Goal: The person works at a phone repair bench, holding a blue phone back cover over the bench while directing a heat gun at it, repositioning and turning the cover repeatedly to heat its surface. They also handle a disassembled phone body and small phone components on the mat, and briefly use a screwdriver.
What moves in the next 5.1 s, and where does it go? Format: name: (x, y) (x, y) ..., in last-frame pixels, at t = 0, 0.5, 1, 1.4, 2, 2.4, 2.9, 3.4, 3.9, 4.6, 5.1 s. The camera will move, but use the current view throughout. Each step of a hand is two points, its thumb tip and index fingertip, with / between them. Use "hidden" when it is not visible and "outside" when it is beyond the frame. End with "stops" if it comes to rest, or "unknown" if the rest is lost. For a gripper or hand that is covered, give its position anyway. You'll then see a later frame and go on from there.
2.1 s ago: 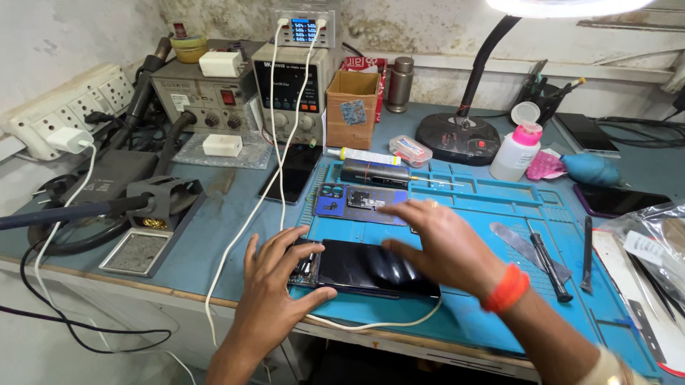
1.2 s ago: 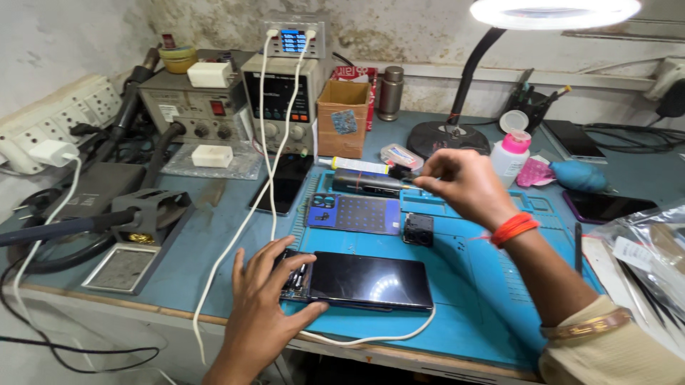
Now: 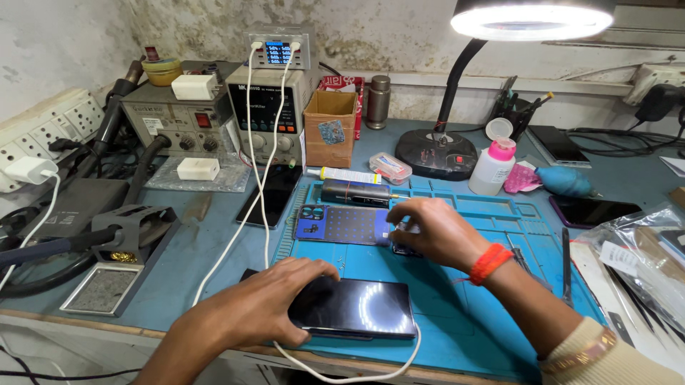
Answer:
blue phone back cover: (342, 225) (340, 209) (304, 199) (227, 202) (232, 210) (232, 210) (232, 210) (187, 219) (164, 227) (181, 225) (234, 226)
disassembled phone body with black screen: (337, 307) (336, 306) (336, 305) (336, 305) (336, 305) (336, 305) (336, 305) (329, 303) (331, 271) (332, 251) (319, 244)
left hand: (303, 340)/(333, 277) (301, 338)/(328, 280) (299, 228)/(312, 223) (215, 225)/(236, 219) (219, 231)/(238, 221) (220, 231)/(239, 222) (220, 231)/(241, 226) (181, 249)/(200, 239) (157, 263)/(179, 245) (174, 258)/(193, 244) (223, 256)/(242, 249)
right hand: (392, 234)/(389, 217) (373, 215)/(378, 201) (349, 223)/(340, 217) (339, 279)/(332, 230) (336, 273)/(329, 212) (344, 255)/(346, 192) (336, 233)/(343, 183) (342, 347)/(306, 273) (340, 300)/(321, 240) (335, 284)/(324, 223) (324, 277)/(300, 223)

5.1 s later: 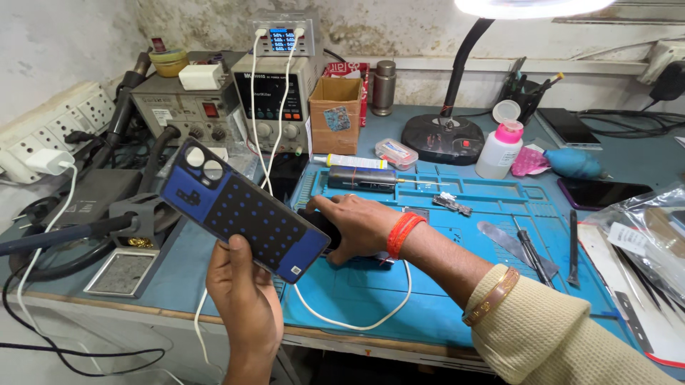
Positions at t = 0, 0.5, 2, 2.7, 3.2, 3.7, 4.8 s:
blue phone back cover: (244, 211) (239, 229) (412, 291) (404, 292) (410, 298) stops
disassembled phone body with black screen: (326, 230) (319, 233) (312, 235) stops
bunch of screwdriver and pry tools: (533, 257) (533, 257) (529, 259) (525, 242) (540, 233) (576, 267) (559, 227)
left hand: (234, 241)/(252, 235) (228, 254)/(245, 251) (390, 282)/(389, 266) (385, 287)/(384, 281) (390, 291)/(387, 291) (385, 292)/(380, 301) (388, 296)/(385, 307)
right hand: (332, 262)/(307, 210) (330, 265)/(307, 211) (504, 258)/(509, 217) (508, 259)/(522, 226) (529, 247)/(529, 241) (565, 248)/(562, 241) (531, 243)/(542, 218)

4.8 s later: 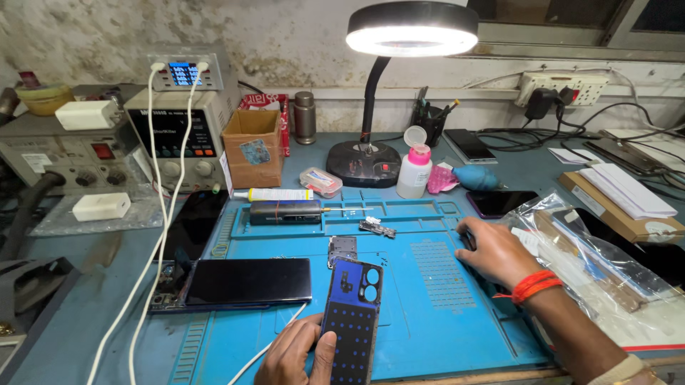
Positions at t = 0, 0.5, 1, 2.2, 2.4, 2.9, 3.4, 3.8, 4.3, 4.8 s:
blue phone back cover: (351, 323) (352, 322) (354, 324) (296, 316) (295, 317) (299, 317) (309, 314) (304, 315) stops
bunch of screwdriver and pry tools: (469, 241) (484, 247) stops
left hand: (328, 331)/(328, 342) (329, 332)/(327, 342) (331, 332)/(329, 348) (276, 339)/(286, 334) (275, 341)/(285, 338) (278, 340)/(288, 341) (287, 338)/(298, 347) (281, 336)/(290, 348) (282, 340)/(290, 352) (281, 343)/(290, 355)
right hand: (455, 253)/(461, 228) (394, 242)/(394, 220) (388, 233)/(387, 221) (337, 266)/(356, 238) (325, 270)/(343, 242) (346, 261)/(330, 246) (410, 332)/(385, 282) (383, 284)/(370, 233) (399, 294)/(378, 248) (393, 290)/(369, 259)

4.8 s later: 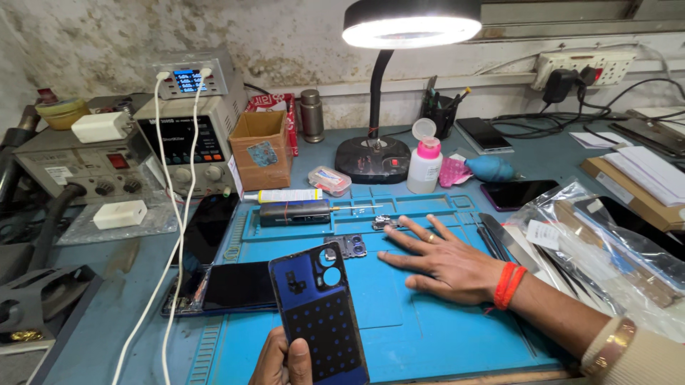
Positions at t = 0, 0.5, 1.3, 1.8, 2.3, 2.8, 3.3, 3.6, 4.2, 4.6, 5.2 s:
blue phone back cover: (318, 315) (320, 312) (351, 311) (357, 306) (377, 308) (391, 324) (391, 324) (391, 324) (424, 346) stops
dark electric rotary tool with thin metal shaft: (295, 213) (295, 213) (298, 213) (301, 198) (372, 174) (387, 255) (428, 276) (505, 307) (568, 364) outside outside
left hand: (297, 341)/(308, 352) (299, 334)/(308, 347) (329, 335)/(332, 344) (335, 329)/(335, 344) (361, 322)/(348, 288) (385, 293)/(324, 231) (427, 290)/(394, 276) (430, 304)/(387, 255) (423, 384)/(448, 289) outside/(448, 300) outside/(443, 318)
right hand: (408, 287)/(383, 255) (404, 280)/(381, 254) (319, 225)/(317, 195) (330, 208)/(316, 181) (395, 187)/(385, 170) (432, 258)/(404, 227) (474, 257)/(458, 209) (513, 260)/(483, 236) (551, 368)/(534, 340) outside/(567, 382) outside/(553, 374)

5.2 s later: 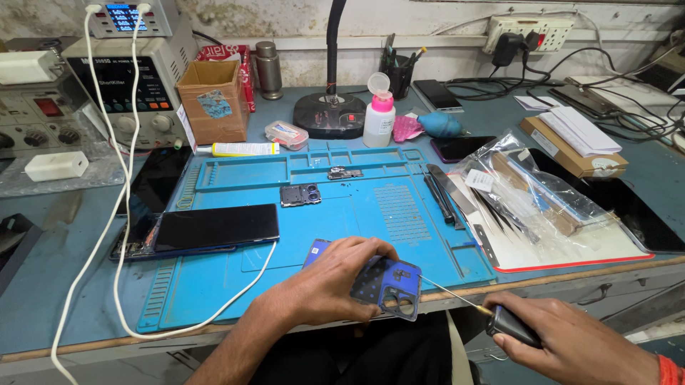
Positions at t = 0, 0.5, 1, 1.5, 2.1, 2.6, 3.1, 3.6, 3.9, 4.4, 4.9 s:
blue phone back cover: (369, 280) (370, 281) (370, 281) (370, 281) (370, 281) (369, 282) (370, 281) (370, 280) (368, 267) stops
dark electric rotary tool with thin metal shaft: (514, 326) (514, 327) (512, 329) (512, 334) (514, 340) (514, 341) (513, 342) (515, 346) (513, 330) (513, 323) (511, 329)
left hand: (368, 319)/(393, 260) (368, 319)/(389, 264) (363, 326)/(386, 270) (365, 320)/(387, 268) (370, 317)/(385, 266) (370, 314)/(386, 266) (368, 315)/(386, 267) (372, 313)/(386, 266) (378, 300)/(385, 255) (379, 293)/(386, 252) (379, 291)/(383, 249)
right hand: (499, 337)/(486, 306) (496, 337)/(485, 305) (496, 339)/(485, 308) (497, 344)/(485, 310) (497, 347)/(485, 317) (498, 350)/(485, 317) (499, 352)/(485, 319) (500, 355)/(485, 321) (496, 342)/(482, 307) (496, 334)/(479, 298) (495, 340)/(483, 307)

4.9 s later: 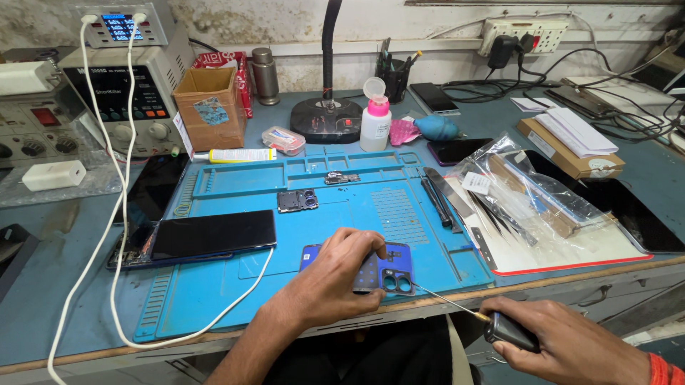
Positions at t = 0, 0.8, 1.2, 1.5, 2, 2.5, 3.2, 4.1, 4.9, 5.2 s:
dark electric rotary tool with thin metal shaft: (512, 332) (507, 327) (500, 318) (493, 314) (485, 311) (488, 300) (488, 299) (495, 302) (499, 303) (514, 314)
left hand: (378, 295)/(381, 254) (384, 290)/(378, 250) (391, 295)/(385, 244) (396, 290)/(405, 282) (379, 276)/(382, 275) (387, 256)/(387, 251) (381, 246)/(385, 246) (362, 234)/(361, 230) (372, 247)/(372, 234) (391, 300)/(389, 239)
right hand: (495, 343)/(483, 310) (489, 342)/(474, 304) (475, 331)/(467, 296) (473, 340)/(461, 296) (465, 337)/(453, 286) (459, 323)/(461, 279) (456, 319)/(461, 282) (470, 327)/(467, 288) (479, 315)/(482, 292) (497, 325)/(497, 293)

